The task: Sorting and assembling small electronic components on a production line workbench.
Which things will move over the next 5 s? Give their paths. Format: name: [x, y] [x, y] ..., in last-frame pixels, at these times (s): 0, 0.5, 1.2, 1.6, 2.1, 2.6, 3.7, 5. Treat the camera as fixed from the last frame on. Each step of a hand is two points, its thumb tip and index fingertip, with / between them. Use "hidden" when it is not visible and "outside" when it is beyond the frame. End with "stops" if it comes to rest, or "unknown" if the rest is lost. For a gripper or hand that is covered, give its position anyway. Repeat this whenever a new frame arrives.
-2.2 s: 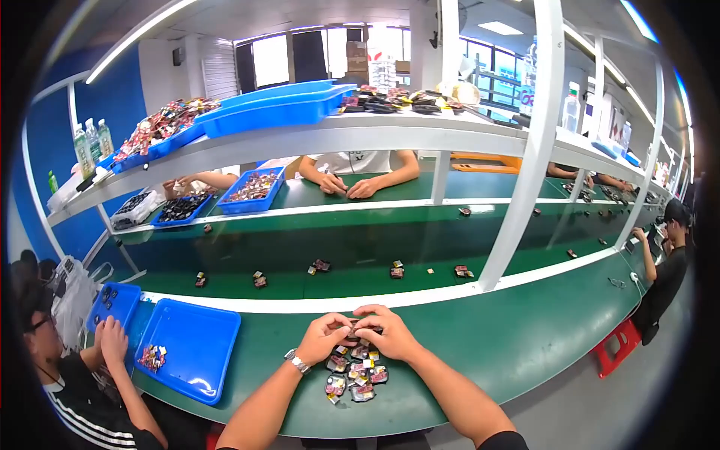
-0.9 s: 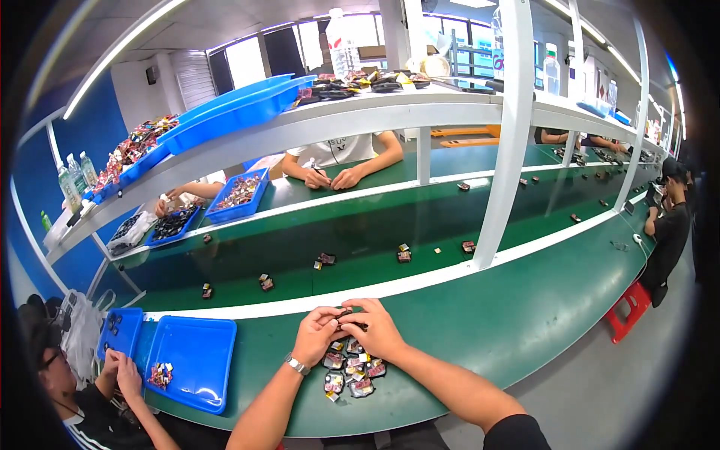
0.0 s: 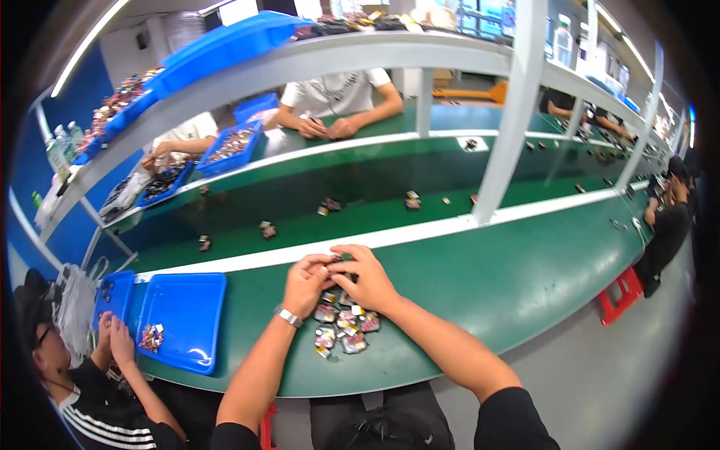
small black electronic module: [336, 264] [334, 251] [302, 272] [296, 273] [303, 259] hidden [433, 189] [433, 189]
small black electronic module: [330, 206] [330, 206] [330, 206] [330, 206] [330, 206] [330, 206] [312, 277] [320, 272]
right hand: [337, 277]/[332, 268] [339, 280]/[334, 271] [343, 271]/[341, 264] [343, 272]/[341, 264] [346, 262]/[346, 248] [375, 210]/[382, 185] [347, 282]/[331, 269] [337, 281]/[337, 275]

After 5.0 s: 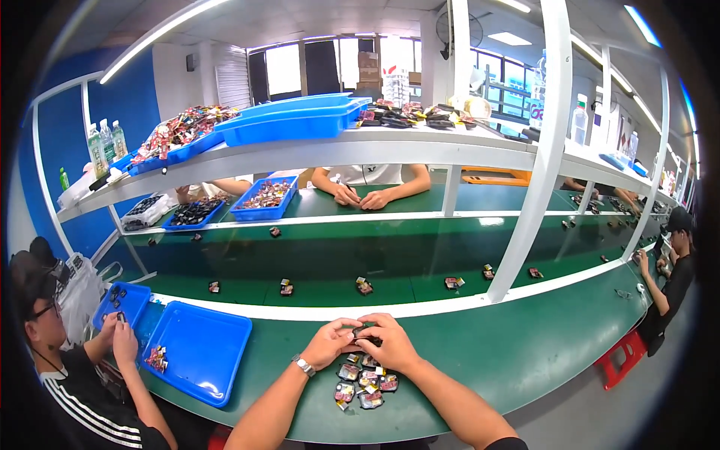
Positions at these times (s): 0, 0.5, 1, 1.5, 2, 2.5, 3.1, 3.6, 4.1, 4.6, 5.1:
right hand: [361, 342]/[361, 337] [359, 343]/[357, 336] [359, 342]/[356, 333] [358, 341]/[355, 333] [362, 334]/[362, 328] [364, 337]/[361, 329] [365, 335]/[366, 326] [367, 333]/[370, 326] [365, 334]/[371, 330] [366, 333]/[369, 330] [364, 328]/[371, 322]

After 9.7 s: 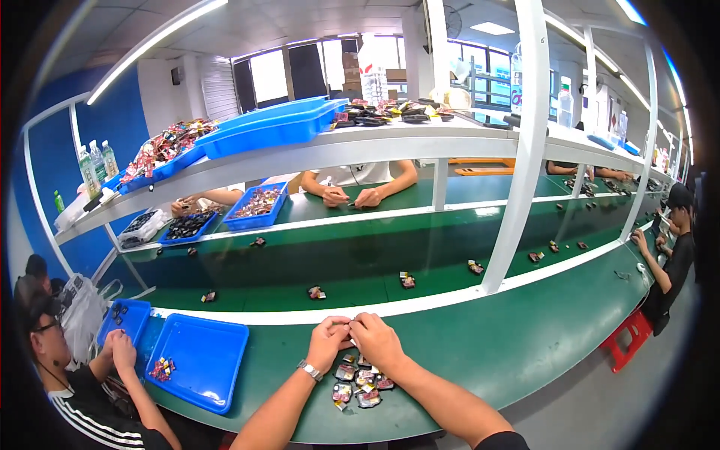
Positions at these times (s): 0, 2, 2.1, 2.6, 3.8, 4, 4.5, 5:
small black electronic module: [350, 328] [428, 279] stops
small black module with yellow tab: [475, 267] [422, 340] [389, 349] stops
small black module with yellow tab: [407, 280] [407, 280] [407, 280] [388, 285] [342, 330] [346, 328] [349, 331] [352, 329]
right hand: [352, 332]/[356, 327] [430, 349]/[434, 333] [417, 318]/[426, 303] [418, 297]/[423, 270] [360, 338]/[358, 332] [358, 336]/[357, 332] [355, 343]/[354, 338] [351, 340]/[350, 334]

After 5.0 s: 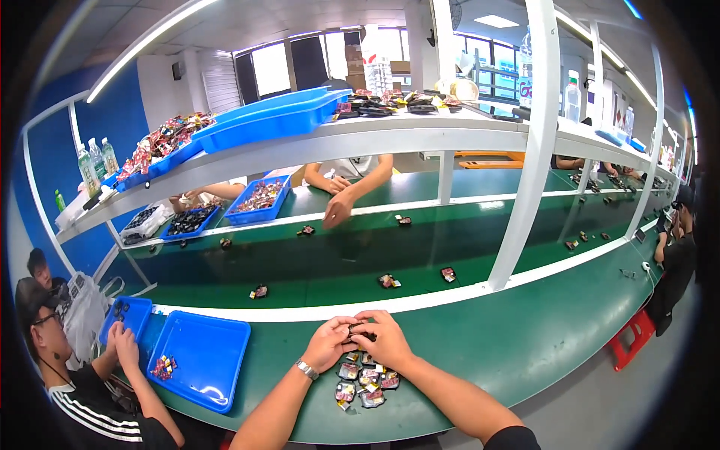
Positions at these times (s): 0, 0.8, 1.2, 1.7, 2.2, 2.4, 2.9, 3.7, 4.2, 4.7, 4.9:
small black module with yellow tab: [358, 330] [352, 328] [355, 328] [354, 328] [355, 328] [357, 324] [375, 290] [376, 297] stops
small black module with yellow tab: [388, 281] [388, 281] [388, 281] [388, 281] [388, 281] [388, 281] [388, 281] [383, 315] [361, 330] stops
left hand: [347, 328]/[354, 322] [345, 328]/[350, 323] [344, 327]/[351, 319] [346, 326]/[352, 318] [348, 326]/[353, 319] [347, 325]/[352, 318] [345, 320]/[347, 306] [346, 318]/[360, 316] stops
right hand: [356, 337]/[355, 332] [353, 338]/[350, 329] [359, 331]/[358, 326] [357, 332]/[358, 328] [361, 336]/[360, 329] [354, 334]/[354, 324] [379, 296]/[382, 288] [384, 326]/[386, 301] [369, 334]/[368, 326] [369, 337]/[370, 331] [368, 337]/[366, 332]

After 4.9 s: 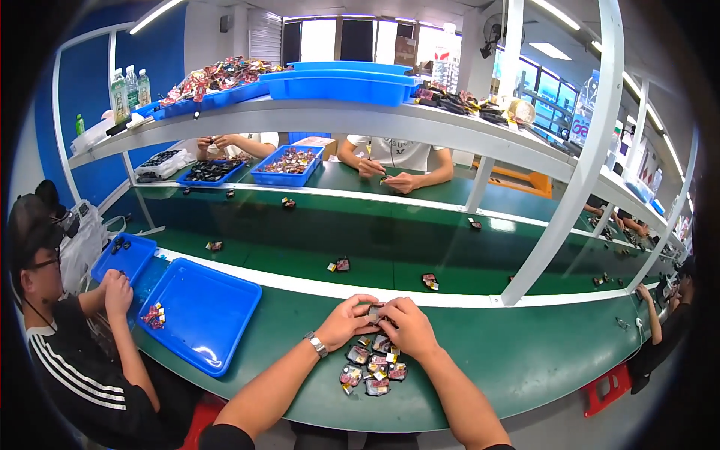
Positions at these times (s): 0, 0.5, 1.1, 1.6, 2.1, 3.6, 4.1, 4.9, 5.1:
small black module with yellow tab: [375, 313] [376, 316] [385, 314] [390, 312] [389, 313] [398, 315] [395, 315] stops

